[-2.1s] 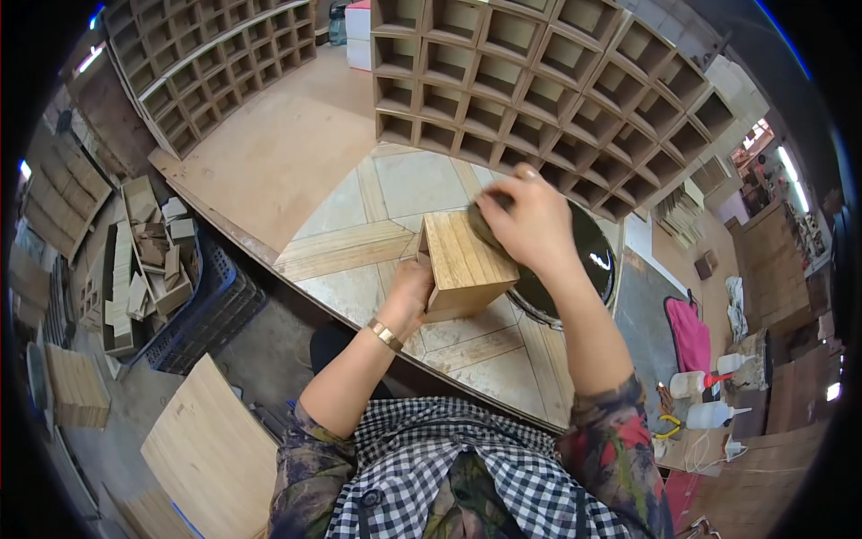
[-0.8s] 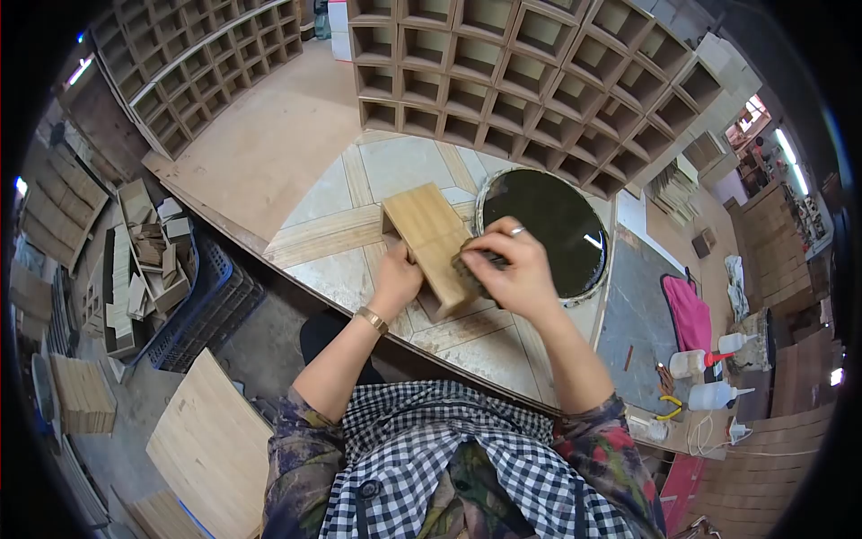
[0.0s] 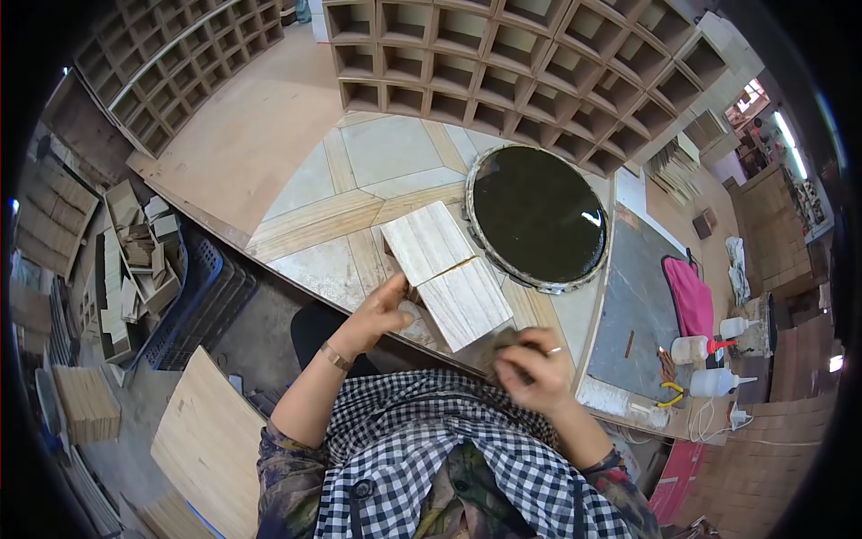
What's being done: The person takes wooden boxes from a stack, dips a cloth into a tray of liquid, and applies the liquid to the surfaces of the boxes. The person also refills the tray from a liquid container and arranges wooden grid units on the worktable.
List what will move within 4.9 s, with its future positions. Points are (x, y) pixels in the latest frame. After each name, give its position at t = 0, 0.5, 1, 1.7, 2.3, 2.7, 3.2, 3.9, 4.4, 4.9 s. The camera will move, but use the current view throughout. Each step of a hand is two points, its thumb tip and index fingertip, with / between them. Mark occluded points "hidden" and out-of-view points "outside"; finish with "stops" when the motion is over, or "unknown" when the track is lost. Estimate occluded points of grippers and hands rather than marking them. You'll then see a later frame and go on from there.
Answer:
dark stained cloth: (508, 358) hidden hidden (408, 201) (469, 255) (510, 293) (460, 246) (445, 223) (394, 213) (388, 285)
small wooden box: (465, 305) (468, 307) (468, 301) (467, 302) (461, 286) (460, 294) (358, 297) stops
small wooden box: (427, 243) (425, 255) (442, 250) (436, 251) (437, 232) (436, 230) (416, 250) (427, 246) (418, 258) (419, 231)
left hand: (419, 306)/(426, 273) (445, 294)/(440, 268) (447, 288)/(443, 263) (446, 288)/(442, 261) (433, 273)/(434, 253) (438, 276)/(435, 254) (341, 281)/(372, 256) (356, 276)/(377, 255) (355, 275)/(380, 250) (365, 264)/(387, 245)
right hand: (491, 361)/(497, 351) (429, 231)/(433, 227) (407, 192)/(415, 186) (406, 205)/(413, 198) (422, 328)/(425, 321) (510, 276)/(515, 272) (461, 224)/(465, 221) (438, 201)/(447, 201) (380, 211)/(390, 206) (382, 263)/(391, 254)

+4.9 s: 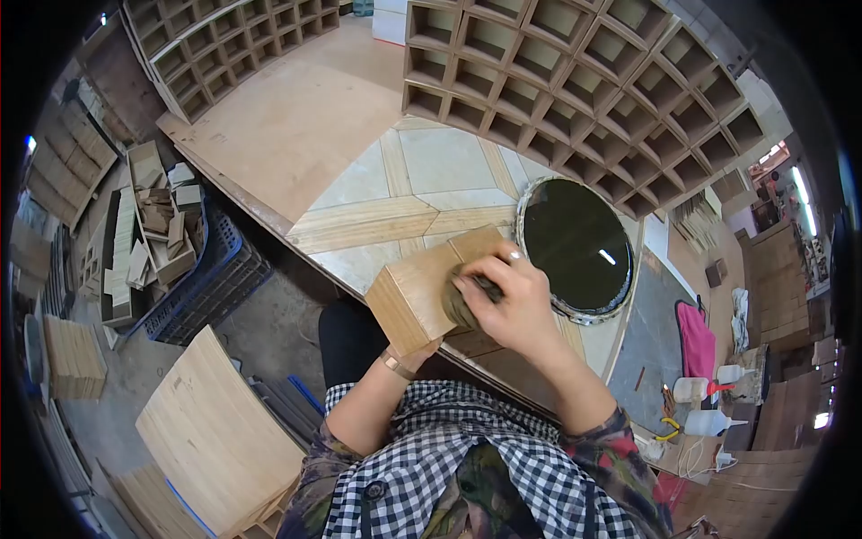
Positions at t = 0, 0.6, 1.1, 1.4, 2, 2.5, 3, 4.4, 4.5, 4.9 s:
dark stained cloth: (462, 299) (505, 322) (510, 260) (497, 369) (558, 306) (506, 330) (538, 313) (506, 303) (512, 274) (483, 308)
small wooden box: (415, 302) (421, 298) (419, 298) (420, 300) (483, 292) (485, 316) (492, 306) (488, 303) (489, 301) (490, 313)
small wooden box: (480, 249) (488, 264) (475, 264) (483, 263) (476, 222) (480, 236) (464, 228) (475, 234) (472, 236) (443, 250)
left hand: (423, 273)/(444, 257) (413, 282)/(437, 264) (404, 283)/(427, 263) (427, 293)/(440, 276) (470, 266)/(464, 236) (449, 289)/(460, 239) (474, 277)/(502, 244) (475, 299)/(439, 253) (481, 311)/(437, 255) (502, 342)/(441, 275)
right hand: (460, 278)/(469, 270) (502, 314)/(510, 304) (515, 251)/(521, 249) (499, 356)/(504, 346) (564, 290)/(566, 286) (502, 337)/(511, 331) (544, 290)/(548, 286) (496, 294)/(495, 287) (503, 264)/(502, 256) (460, 284)/(463, 279)

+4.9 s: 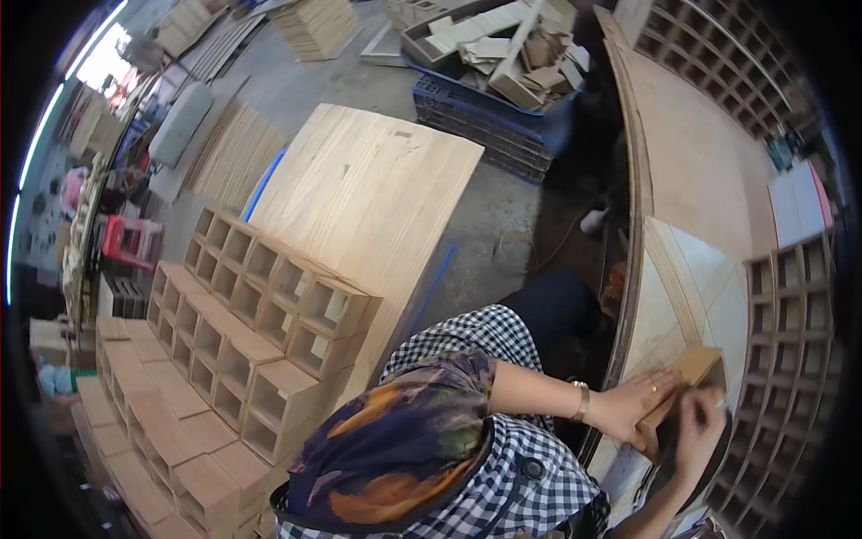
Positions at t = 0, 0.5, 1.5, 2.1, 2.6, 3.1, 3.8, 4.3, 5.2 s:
dark stained cloth: (677, 424) (717, 412) (723, 402) (717, 374) (696, 469) (686, 452) (648, 323) (484, 269) (487, 257)
small wooden box: (663, 429) (651, 420) (648, 418) (656, 422) (650, 415) (654, 417) (119, 320) (71, 352) (87, 334)
small wooden box: (700, 369) (685, 376) (693, 354) (672, 337) (673, 331) (669, 340) (72, 314) (80, 403) (82, 380)
left hand: (639, 449)/(680, 376) (638, 445)/(680, 376) (640, 443)/(681, 375) (669, 438)/(683, 416) (679, 416)/(687, 381) (659, 408)/(661, 397) (107, 292)/(104, 281) (60, 360)/(61, 361) (74, 346)/(74, 347)
right hand: (690, 398)/(694, 399) (725, 400)/(726, 400) (728, 387)/(730, 382) (725, 363)/(724, 356) (710, 459)/(708, 454) (709, 432)/(706, 421) (654, 294)/(654, 292) (475, 243)/(477, 238) (471, 236)/(475, 230)

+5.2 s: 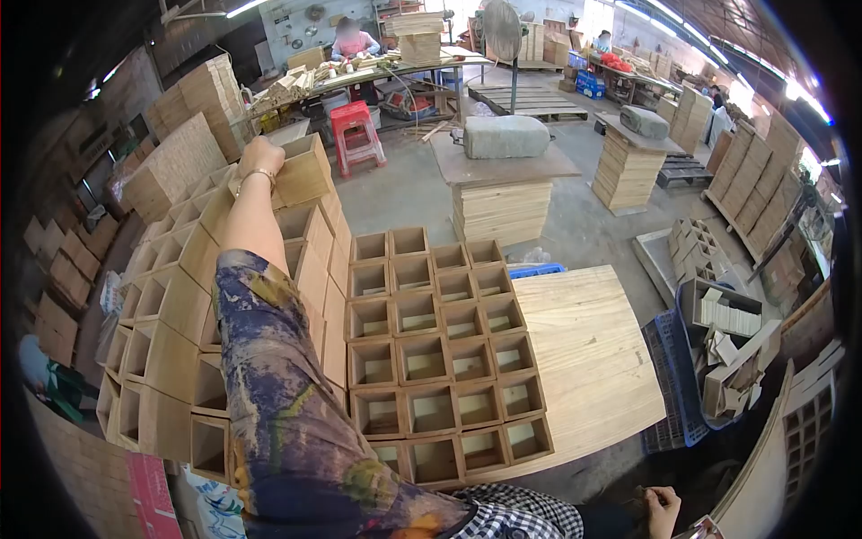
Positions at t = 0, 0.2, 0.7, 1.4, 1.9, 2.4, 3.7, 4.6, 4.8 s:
dark stained cloth: (641, 509) (644, 509) (641, 509) outside outside hidden hidden hidden hidden
small wooden box: (246, 186) (246, 184) (270, 187) (255, 208) (255, 208) hidden hidden hidden hidden
left hand: (271, 150)/(268, 148) (271, 148)/(269, 145) (270, 144)/(264, 146) (580, 241)/(583, 231) (611, 499)/(622, 491) outside unknown
right hand: (649, 492)/(650, 489) (650, 491)/(652, 488) (646, 500)/(647, 497) outside outside unknown

